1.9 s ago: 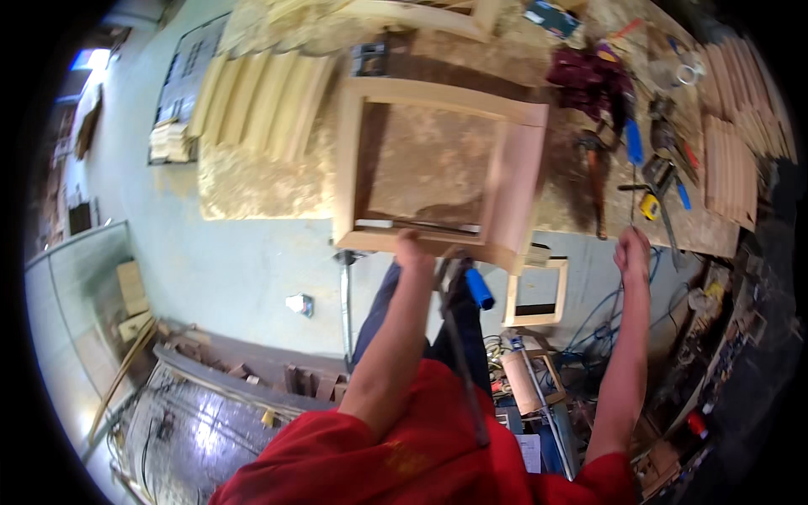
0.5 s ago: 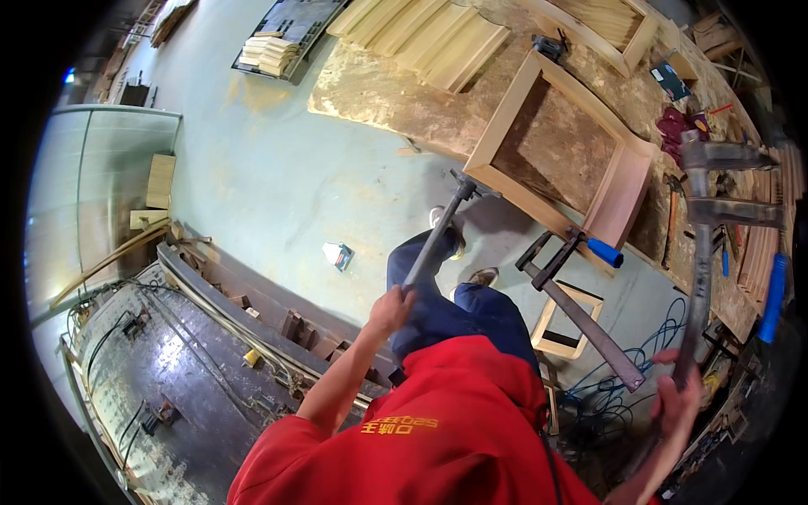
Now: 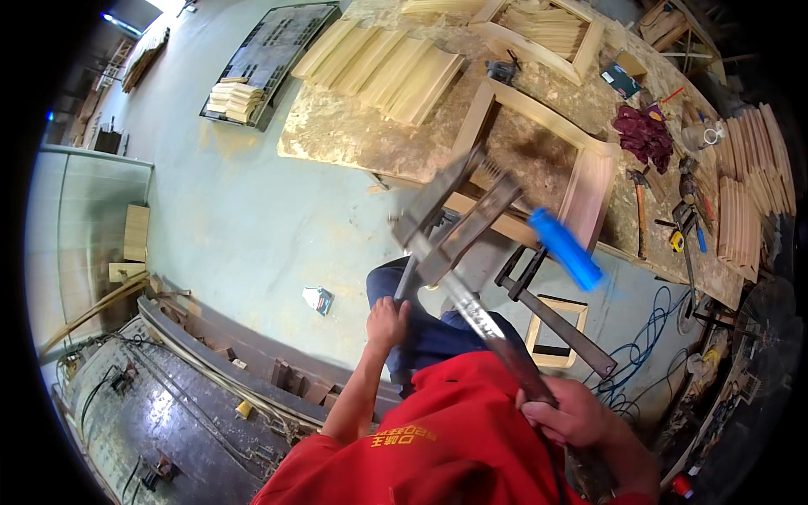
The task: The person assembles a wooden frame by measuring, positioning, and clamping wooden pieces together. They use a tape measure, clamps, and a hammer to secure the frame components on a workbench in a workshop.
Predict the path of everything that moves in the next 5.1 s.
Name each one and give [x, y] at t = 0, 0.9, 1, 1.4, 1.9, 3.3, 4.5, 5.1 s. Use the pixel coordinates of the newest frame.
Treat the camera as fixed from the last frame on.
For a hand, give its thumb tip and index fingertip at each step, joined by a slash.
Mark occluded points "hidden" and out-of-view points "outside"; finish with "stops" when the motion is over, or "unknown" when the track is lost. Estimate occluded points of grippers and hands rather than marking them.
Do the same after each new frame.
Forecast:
long F-clamp with blue handle: [461, 271] [485, 322] [483, 319] [487, 321] [467, 308] [497, 300] [502, 291] [501, 294]
dark F-clamp with blue handle: [537, 303] [522, 283] stops
left hand: [407, 303]/[394, 307] [470, 276]/[465, 287] [469, 283]/[470, 287] [482, 268]/[478, 281] [463, 267]/[458, 282] [482, 244]/[480, 264] stops
right hand: [528, 409]/[525, 408] [481, 299]/[480, 294] [467, 284]/[469, 281] [482, 278]/[489, 276] [498, 260]/[497, 252] [505, 269]/[516, 258] [526, 240]/[538, 247] [534, 252]/[534, 228]

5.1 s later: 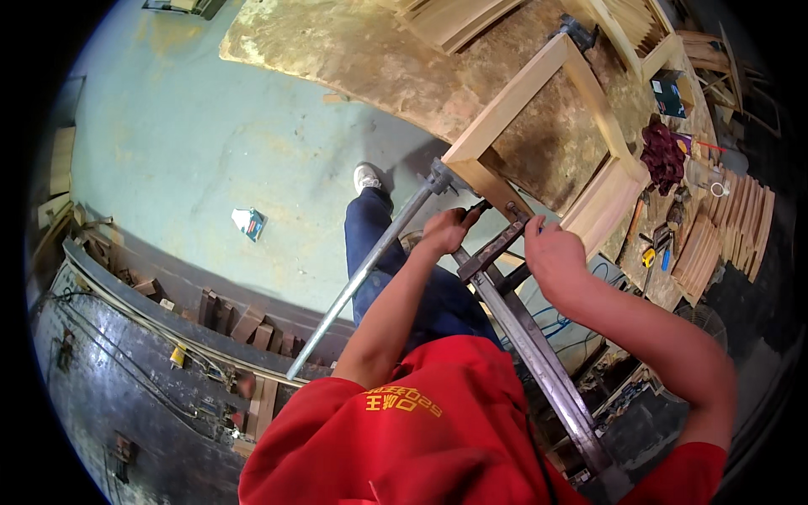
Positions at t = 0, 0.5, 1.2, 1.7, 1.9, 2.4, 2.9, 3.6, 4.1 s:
wooden frame with curved rail: [549, 141] [549, 141] [549, 141] [549, 141] [549, 141] [549, 143] [558, 136] [547, 133] [529, 139]
long F-clamp with blue handle: [486, 280] [480, 284] [482, 292] [496, 317] [510, 320] [520, 321] [489, 297] [437, 239] [438, 237]
dark F-clamp with blue handle: [515, 278] [515, 278] [515, 278] [515, 278] [515, 278] [517, 306] [516, 297] [498, 288] [494, 300]
long metal pipe clamp: [376, 252] [376, 252] [376, 252] [376, 252] [376, 252] [374, 246] [382, 250] [360, 224] [354, 235]
left hand: [478, 214]/[463, 227] [478, 210]/[463, 222] [475, 209]/[464, 220] [466, 232]/[462, 215] [383, 262]/[358, 241] [365, 268]/[352, 274] [374, 271]/[365, 271] [326, 260]/[315, 263] [304, 264]/[301, 274]
right hand: [540, 251]/[546, 224] [546, 258]/[546, 230] [551, 254]/[554, 256] [532, 253]/[542, 254] [527, 259]/[536, 260] [528, 245]/[535, 219] [531, 244]/[529, 245] [623, 245]/[608, 245] [564, 235]/[560, 237]

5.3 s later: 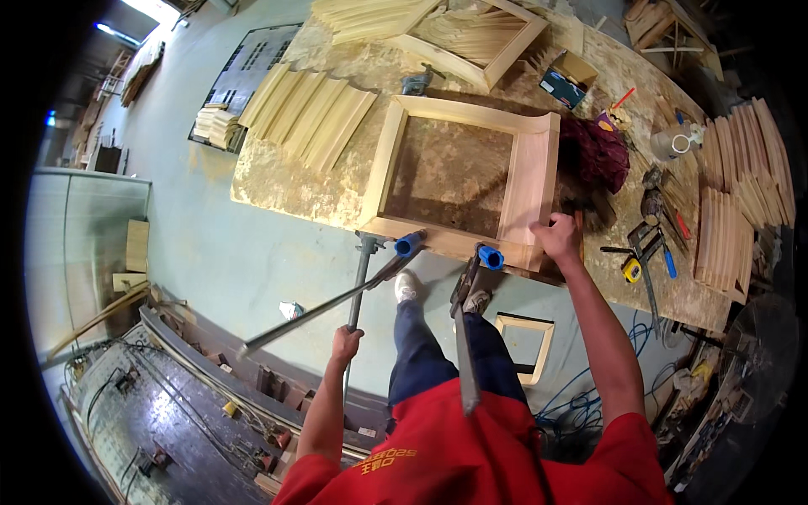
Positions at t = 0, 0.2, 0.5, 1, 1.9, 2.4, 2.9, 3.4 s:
wooden frame with curved rail: [461, 179] [461, 172] [464, 164] [462, 169] [464, 168] [462, 170] [463, 163] [472, 174]
long F-clamp with blue handle: [353, 290] [358, 278] [367, 275] stops
dark F-clamp with blue handle: [462, 316] [461, 314] [475, 301] [483, 298] stops
long metal pipe clamp: [357, 303] [356, 304] [361, 296] [332, 347] stops
claw hammer with orange handle: [581, 217] [581, 217] [581, 217] [581, 217] [588, 217] [564, 276] [556, 289] [591, 282]
left hand: [361, 332]/[356, 339] [363, 330]/[360, 337] [369, 320]/[364, 329] [376, 351]/[368, 342] [490, 222]/[490, 231] [497, 225]/[490, 233] [488, 223]/[489, 228] [485, 242]/[500, 249]
right hand: [534, 224]/[544, 227] [536, 210]/[543, 211] [539, 207]/[546, 207] [611, 289]/[617, 281] [587, 238]/[591, 235] [575, 297]/[580, 294] [570, 301]/[577, 296] [602, 286]/[605, 282]

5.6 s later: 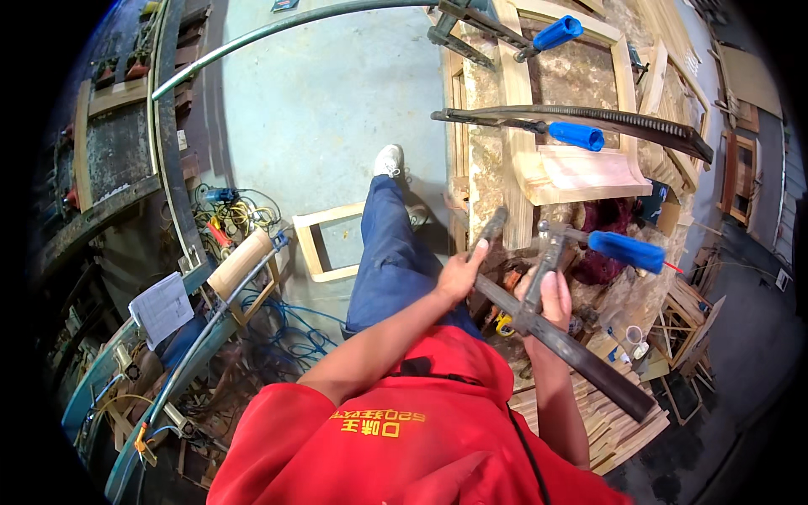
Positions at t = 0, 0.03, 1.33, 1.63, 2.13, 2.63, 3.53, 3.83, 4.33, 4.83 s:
short F-clamp with blue handle: [530, 316] [531, 315] [500, 255] [491, 249] [493, 243] [492, 241] [484, 235] [479, 231] [473, 213] [473, 219]
left hand: [481, 243]/[479, 268] [477, 241]/[473, 265] [486, 200]/[468, 208] [485, 202]/[469, 211] [486, 201]/[467, 210] [486, 198]/[466, 207] [482, 193]/[465, 207] [480, 191]/[462, 205] [450, 213]/[459, 192] [466, 203]/[461, 198]
right hand: [549, 273]/[535, 272] [557, 274]/[542, 272] [531, 226]/[518, 223] [572, 251]/[598, 239] [603, 254]/[623, 229] [602, 252]/[619, 226] [600, 253]/[618, 226] [595, 252]/[617, 222] [579, 241]/[582, 236] [613, 233]/[606, 245]

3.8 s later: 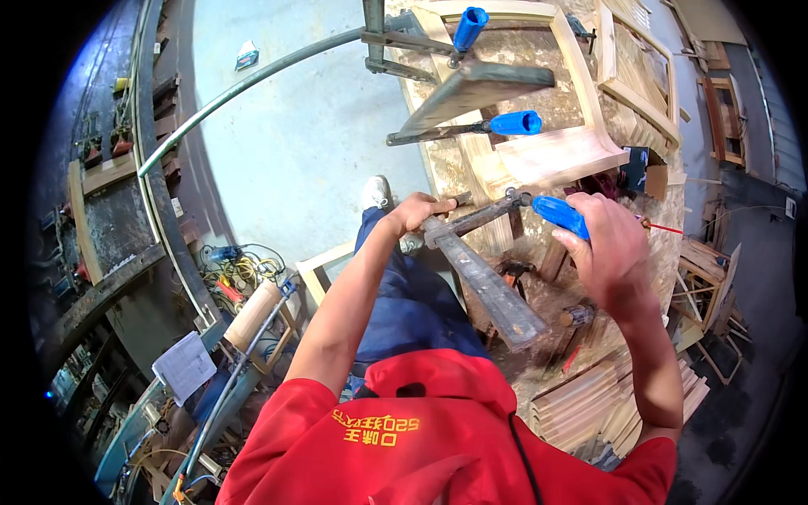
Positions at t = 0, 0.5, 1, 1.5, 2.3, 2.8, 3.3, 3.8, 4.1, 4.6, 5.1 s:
short F-clamp with blue handle: [452, 242] [428, 224] [425, 228] [444, 233] [455, 224] [473, 207] [472, 207] [474, 205] [439, 236] stops
left hand: [454, 204]/[442, 221] [425, 232]/[431, 210] [438, 219]/[435, 214] [413, 248]/[419, 223] [510, 242]/[480, 200] [500, 248]/[476, 213] [489, 234]/[464, 219] [492, 252]/[473, 226] [459, 256]/[437, 228] [465, 246]/[450, 234] [471, 243]/[459, 226]
right hand: [562, 236]/[574, 199] [535, 229]/[541, 223] [563, 211]/[563, 226] [563, 209]/[561, 227] [561, 227]/[563, 236] [553, 222]/[560, 237] [544, 261]/[564, 253] [544, 262]/[570, 248] [554, 267]/[571, 250] [544, 270]/[569, 257] [548, 257]/[564, 247]

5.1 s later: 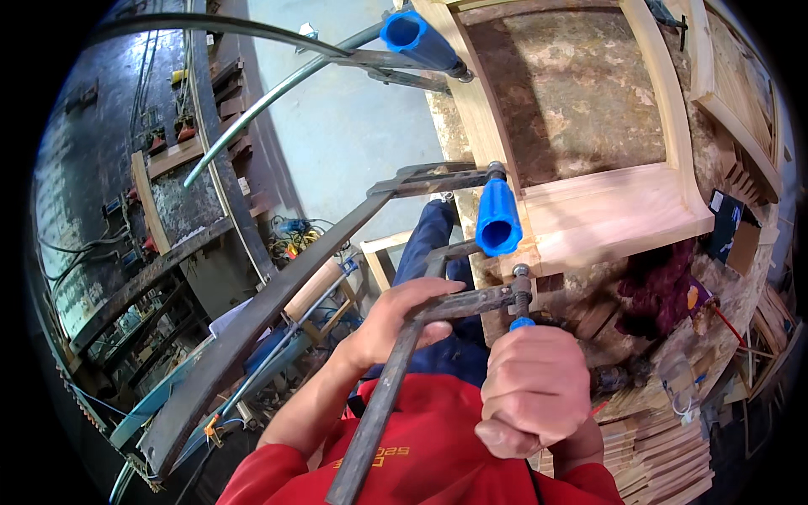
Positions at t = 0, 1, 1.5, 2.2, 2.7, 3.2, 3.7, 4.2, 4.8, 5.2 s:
wooden frame with curved rail: [568, 114] [568, 114] [568, 114] [568, 114] [568, 114] [589, 110] [581, 100] outside outside outside
long F-clamp with blue handle: [347, 57] [347, 57] [347, 57] [347, 57] [347, 57] [314, 40] [189, 45] [184, 50] [141, 41] [144, 42]
dark F-clamp with blue handle: [379, 199] [379, 199] [379, 199] [379, 199] [379, 199] [373, 191] [194, 171] [184, 90] [178, 93] [177, 99]
short F-clamp with blue handle: [417, 316] [421, 318] [427, 319] [421, 316] [421, 316] [413, 312] [131, 218] [140, 92] [146, 84] [148, 88]
long metal pipe clamp: [268, 98] [268, 98] [268, 98] [268, 98] [268, 98] [281, 91] [246, 201] [260, 204] [257, 192] [258, 190]
straight wooden backing board: [523, 283] [523, 283] [523, 283] [523, 283] [523, 283] [480, 296] [403, 316] [452, 203] [461, 242] [467, 279]
left hand: [453, 326]/[456, 294] [454, 322]/[457, 293] [452, 320]/[458, 294] [406, 296]/[406, 261] [383, 219]/[359, 177] [423, 182]/[411, 172] [283, 158]/[283, 164] [286, 106]/[284, 119] [277, 99]/[286, 107] [271, 101]/[289, 95]
right hand: [473, 417]/[506, 408] [462, 405]/[513, 408] [456, 412]/[511, 414] [686, 267]/[685, 256] [623, 270]/[639, 254] [569, 249]/[572, 244] [528, 197]/[457, 79] outside unknown

